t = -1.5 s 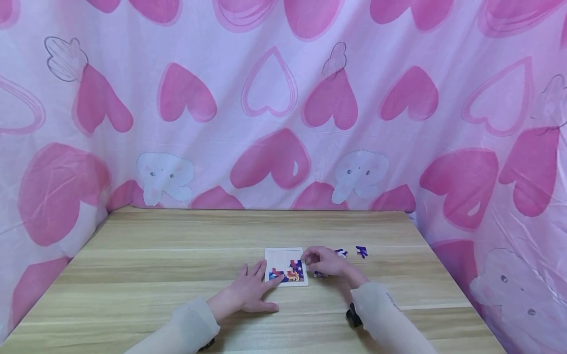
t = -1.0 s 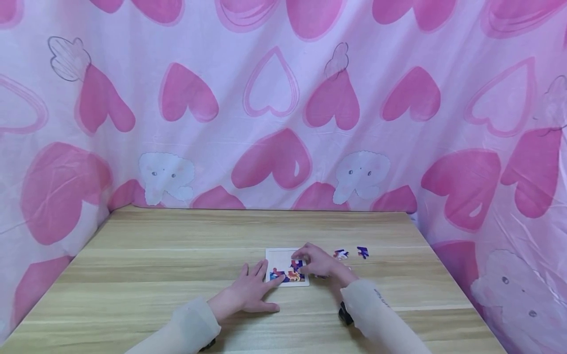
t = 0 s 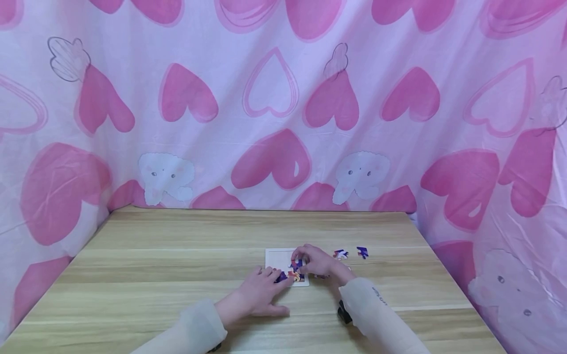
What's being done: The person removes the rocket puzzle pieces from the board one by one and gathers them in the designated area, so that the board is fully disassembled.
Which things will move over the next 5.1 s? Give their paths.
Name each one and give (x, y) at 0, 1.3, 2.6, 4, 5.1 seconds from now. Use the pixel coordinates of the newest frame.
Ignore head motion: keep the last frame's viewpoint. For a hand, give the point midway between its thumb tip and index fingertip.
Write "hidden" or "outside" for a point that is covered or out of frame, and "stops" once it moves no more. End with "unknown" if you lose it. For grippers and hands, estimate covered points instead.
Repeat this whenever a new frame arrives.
purple and red puzzle piece: (297, 265) (305, 262) (359, 271) (370, 272) (370, 272)
right hand: (296, 268) (307, 261) (360, 268) (351, 261) (308, 258)

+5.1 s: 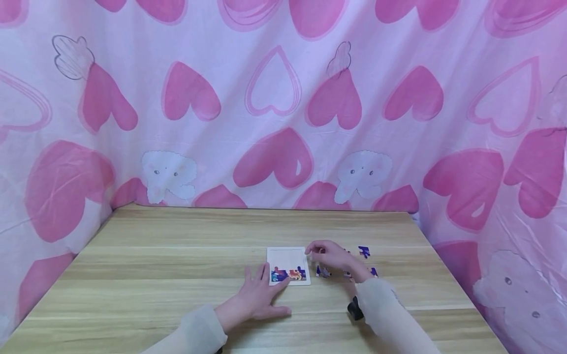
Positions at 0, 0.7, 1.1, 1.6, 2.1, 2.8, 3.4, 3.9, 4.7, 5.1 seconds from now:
blue and red corner puzzle piece: (277, 275) (277, 275) (277, 275) (277, 275) (277, 275) (280, 271) (301, 271) (315, 283) (326, 293) (326, 294)
right hand: (310, 257) (283, 262) (277, 266) (277, 268) (278, 268) (280, 266) (301, 267) (315, 276) (326, 287) (318, 279)

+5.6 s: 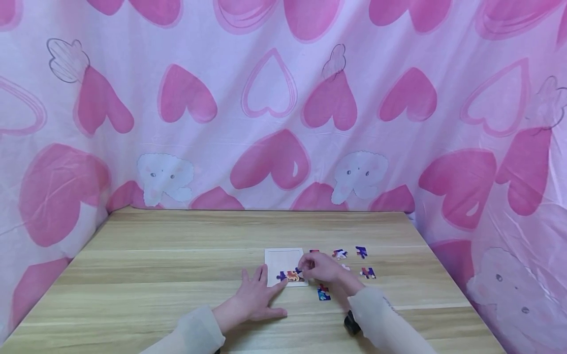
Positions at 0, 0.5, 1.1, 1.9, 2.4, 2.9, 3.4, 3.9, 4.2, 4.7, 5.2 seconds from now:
purple and orange puzzle piece: (284, 276) (284, 276) (287, 276) (285, 277) (286, 276) (286, 276) (296, 276) (314, 280) (325, 280) (344, 288) (351, 290)
right hand: (302, 274) (297, 275) (293, 276) (291, 279) (292, 277) (292, 276) (303, 274) (319, 277) (332, 279) (350, 287) (359, 288)

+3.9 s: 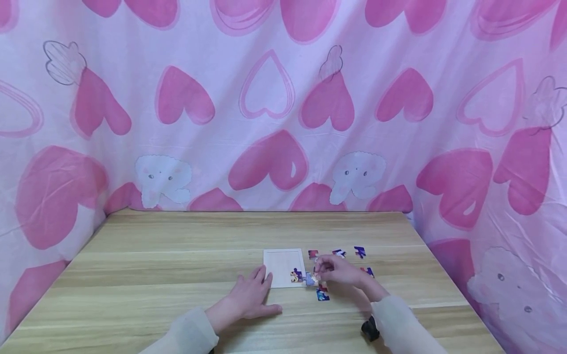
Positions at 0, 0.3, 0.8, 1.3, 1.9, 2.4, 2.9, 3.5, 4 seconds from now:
purple and orange puzzle piece: (313, 280) (323, 281) (342, 288) (349, 290) stops
right hand: (317, 277) (330, 279) (349, 287) (357, 288) (348, 279) (320, 275) (304, 273) (296, 277) (298, 278)

